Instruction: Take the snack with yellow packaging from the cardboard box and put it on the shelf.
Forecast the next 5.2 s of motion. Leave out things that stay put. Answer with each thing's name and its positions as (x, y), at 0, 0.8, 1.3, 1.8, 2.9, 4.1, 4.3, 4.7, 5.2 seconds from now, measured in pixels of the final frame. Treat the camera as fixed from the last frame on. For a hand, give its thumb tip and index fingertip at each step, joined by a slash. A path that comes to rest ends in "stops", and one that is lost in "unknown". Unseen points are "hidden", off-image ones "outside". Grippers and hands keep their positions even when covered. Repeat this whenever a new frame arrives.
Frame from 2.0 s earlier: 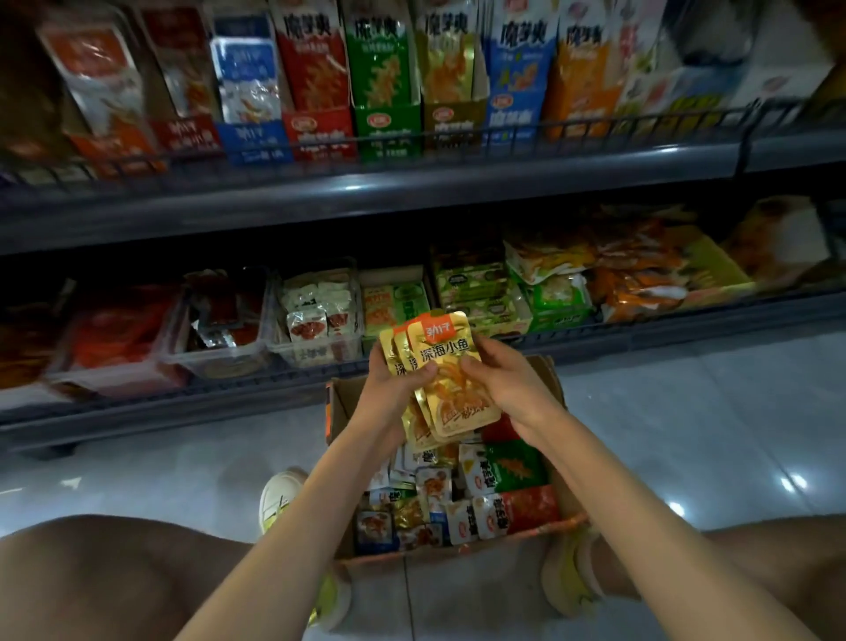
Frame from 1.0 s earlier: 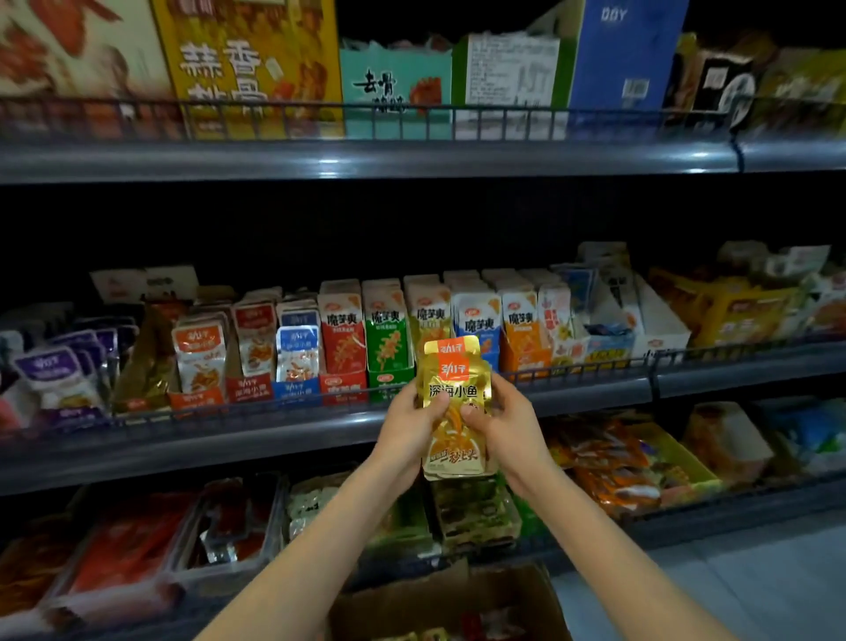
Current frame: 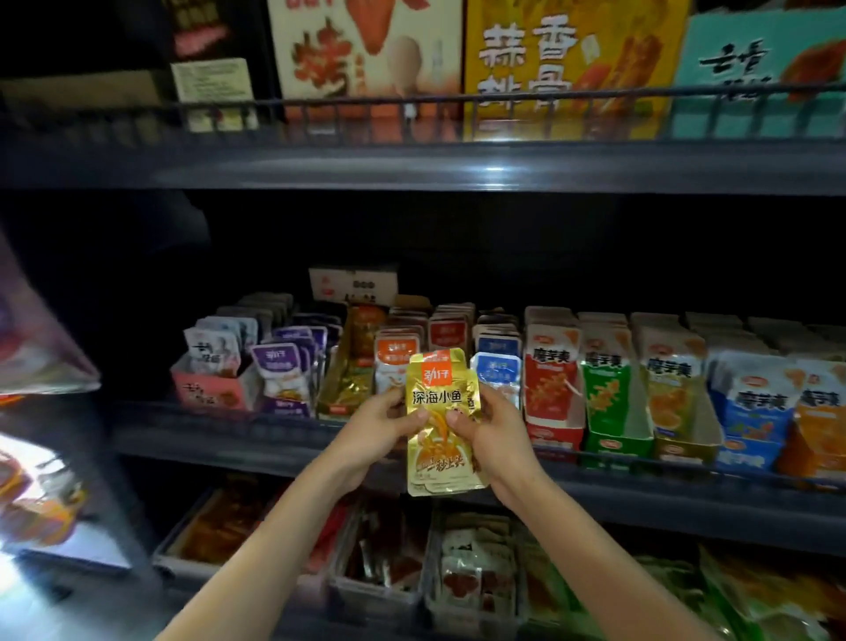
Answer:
stack of yellow fish snack packets: (443, 423) (346, 351) (331, 367) (272, 398) (284, 388) (290, 376) (298, 366) (307, 359) (304, 350)
loose gold fish snack packets: (353, 386) (353, 386) (353, 386) (353, 386) (373, 391) (368, 350) (371, 349) (373, 341) (369, 338)
left hand: (428, 412)/(436, 398) (335, 348)/(318, 305) (343, 342)/(334, 335) (273, 370)/(268, 362) (276, 363)/(273, 351) (284, 350)/(278, 341) (291, 342)/(284, 332) (302, 333)/(289, 325) (298, 325)/(285, 316)
right hand: (445, 410)/(447, 387) (348, 359)/(364, 332) (336, 357)/(350, 337) (354, 352)/(353, 333) (360, 375)/(362, 356) (361, 320)/(358, 321) (368, 318)/(364, 315) (375, 307)/(370, 298) (375, 303)/(374, 294)

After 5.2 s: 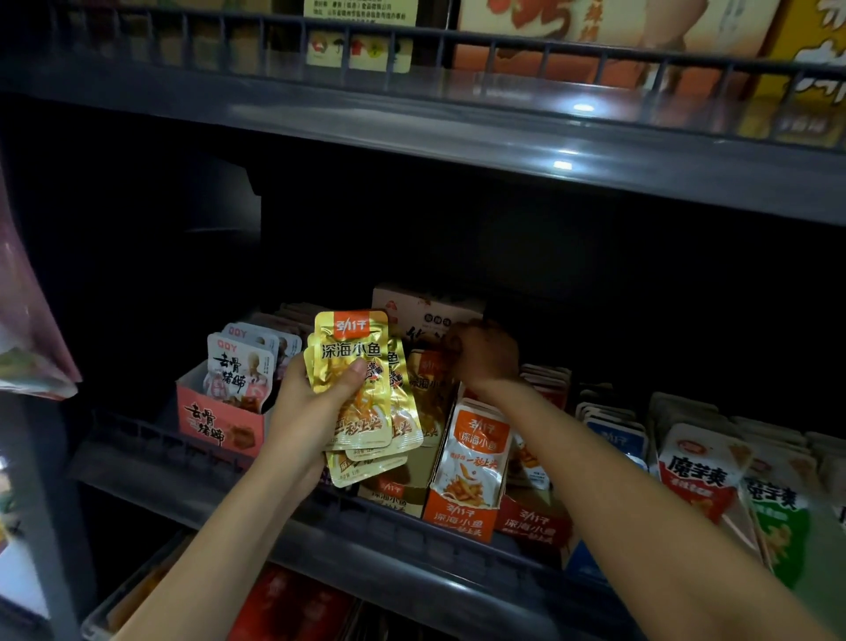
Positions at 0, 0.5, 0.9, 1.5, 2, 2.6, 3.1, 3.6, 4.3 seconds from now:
stack of yellow fish snack packets: (362, 395) (416, 373) (419, 363) (420, 370) (420, 378) (414, 425) (417, 425) (421, 407) (418, 416)
left hand: (364, 360)/(345, 342) (429, 345)/(402, 329) (424, 356)/(423, 331) (405, 377)/(420, 344) (428, 368)/(420, 338) (422, 384)/(424, 341) (417, 406)/(423, 354) (425, 381)/(425, 339) (423, 397)/(418, 343)
right hand: (447, 344)/(446, 332) (433, 378)/(426, 362) (427, 363)/(440, 331) (434, 363)/(447, 329) (431, 374)/(446, 349) (442, 383)/(437, 355) (427, 398)/(430, 370) (431, 362)/(442, 353) (436, 368)/(430, 345)

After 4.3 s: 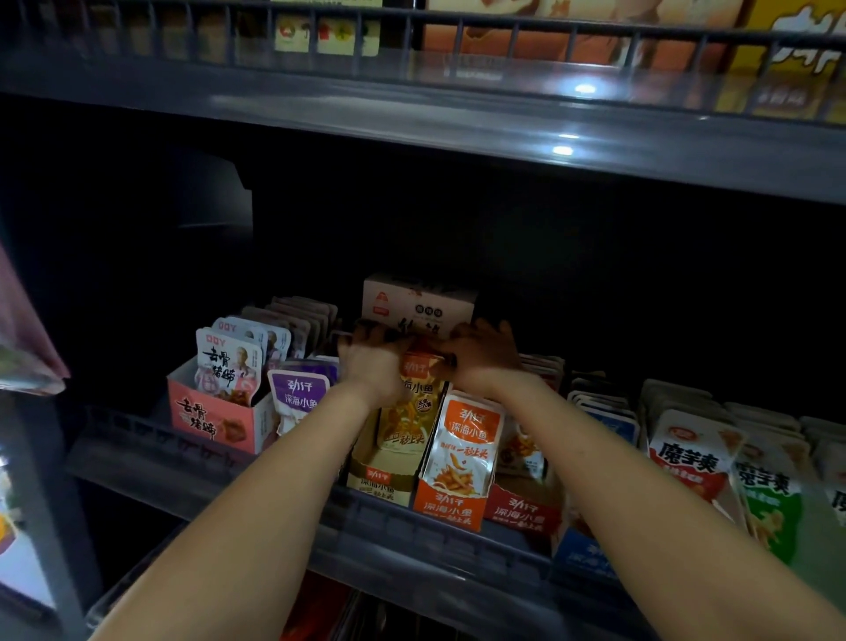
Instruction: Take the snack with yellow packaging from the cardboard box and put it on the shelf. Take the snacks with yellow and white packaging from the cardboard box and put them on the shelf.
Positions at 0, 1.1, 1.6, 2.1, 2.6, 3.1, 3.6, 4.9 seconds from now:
left hand: (414, 388)/(409, 335) (543, 488)/(547, 472) outside outside outside outside outside outside
right hand: (427, 359)/(422, 337) outside/(657, 593) outside outside outside outside outside outside

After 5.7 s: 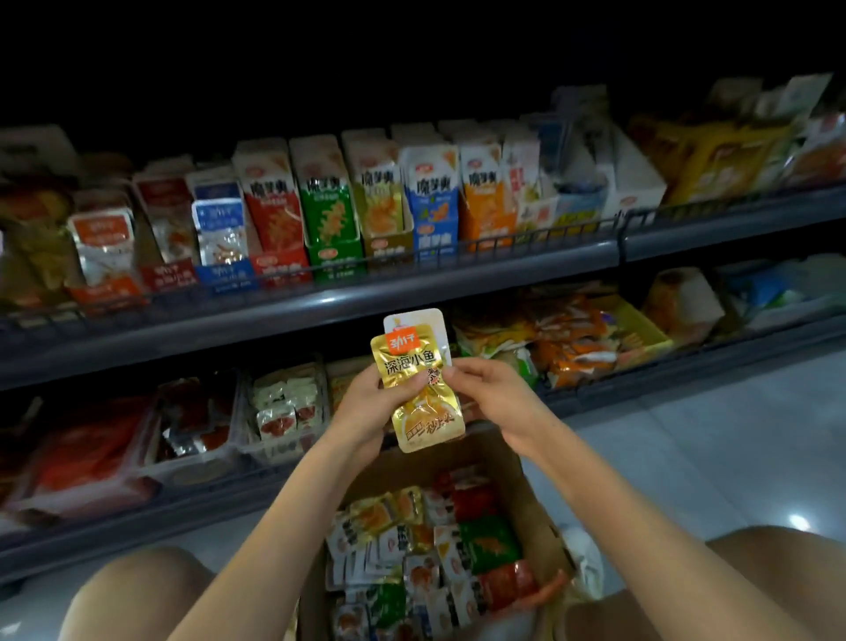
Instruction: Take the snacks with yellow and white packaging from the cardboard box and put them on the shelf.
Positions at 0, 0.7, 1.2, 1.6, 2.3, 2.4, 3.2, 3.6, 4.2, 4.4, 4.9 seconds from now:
white and orange snack packet: (423, 338) (526, 242) (555, 203) (523, 170) stops
single yellow fish snack packet: (418, 389) (403, 264) (439, 222) (464, 192) (406, 223) (359, 237) (9, 219) (24, 226) (50, 244) (39, 239) (34, 247)
left hand: (429, 376)/(426, 364) (415, 254)/(409, 245) (452, 213)/(439, 201) (479, 180)/(461, 167) (420, 223)/(411, 207) (374, 239)/(366, 224) outside (0, 239)/outside (17, 244)/outside (14, 234)/outside (118, 311)/(112, 286)
right hand: (443, 371)/(430, 373) (537, 246)/(532, 247) (571, 205)/(569, 207) (537, 175)/(538, 174) (427, 183)/(423, 181) (372, 205)/(371, 200) (16, 190)/(22, 181) (26, 201)/(23, 191) (49, 211)/(71, 195) (52, 190)/(76, 178) (262, 315)/(271, 299)

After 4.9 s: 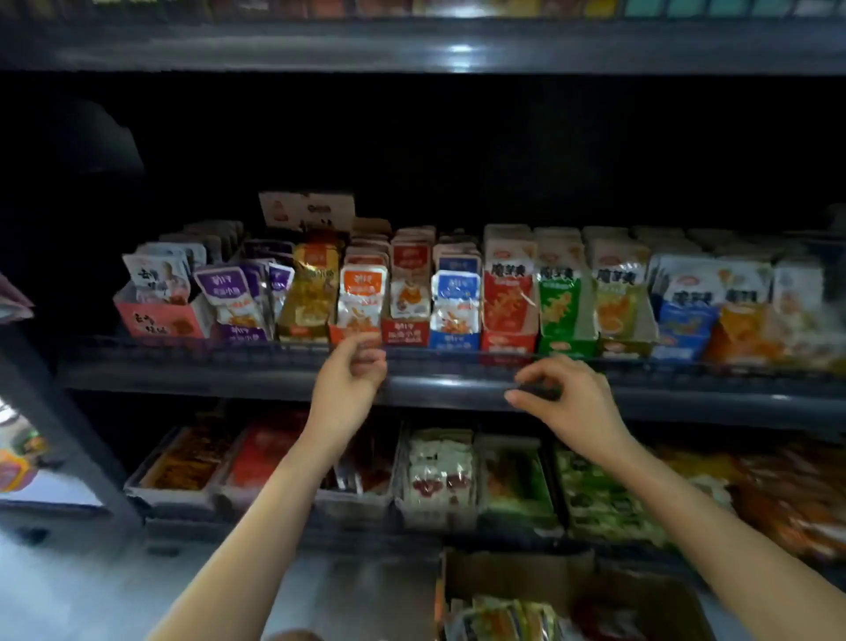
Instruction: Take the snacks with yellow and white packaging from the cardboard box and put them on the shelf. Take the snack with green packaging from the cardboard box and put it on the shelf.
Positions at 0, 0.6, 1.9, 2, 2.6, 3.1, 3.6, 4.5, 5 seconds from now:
green konjac snack packets: hidden outside outside outside (588, 610) (656, 428) (598, 262) (563, 278) (555, 293)
left hand: (382, 362)/(384, 339) (488, 638)/(486, 610) outside (553, 640)/outside (581, 577)/(574, 566) (638, 425)/(642, 401) (585, 261)/(575, 242) (553, 272)/(546, 253) (545, 273)/(534, 234)
right hand: (503, 397)/(514, 383) outside outside outside (599, 587)/(587, 576) (672, 409)/(659, 402) (614, 257)/(607, 248) (566, 268)/(574, 256) (563, 283)/(591, 251)

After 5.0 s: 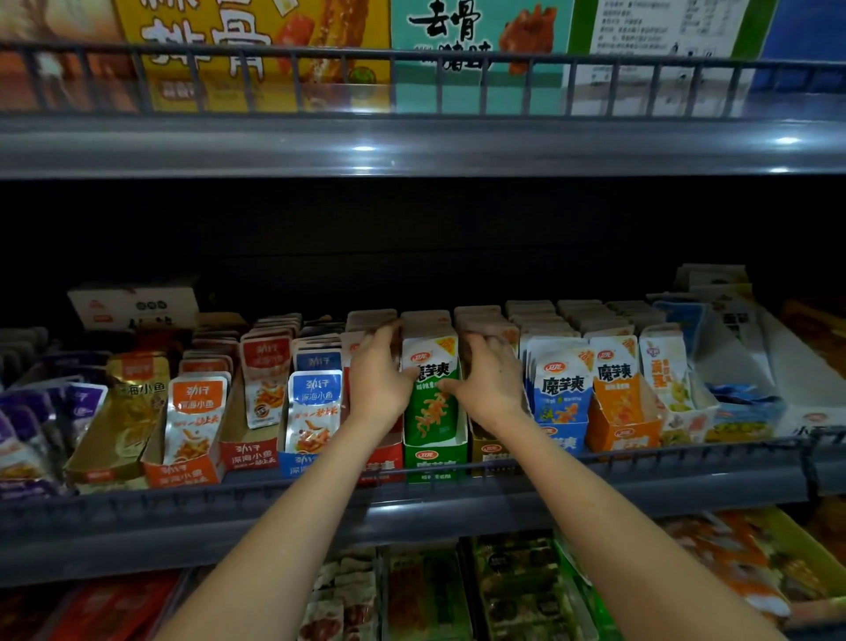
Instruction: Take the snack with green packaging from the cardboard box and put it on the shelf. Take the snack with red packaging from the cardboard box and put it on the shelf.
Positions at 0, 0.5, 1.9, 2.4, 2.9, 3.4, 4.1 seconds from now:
red konjac snack packets: outside outside outside outside outside outside (480, 618)
left hand: (415, 367)/(400, 324) (410, 391)/(398, 357) outside outside outside outside (451, 573)/(451, 528)
right hand: (438, 375)/(465, 335) (467, 420)/(491, 373) outside outside outside outside (491, 548)/(498, 529)

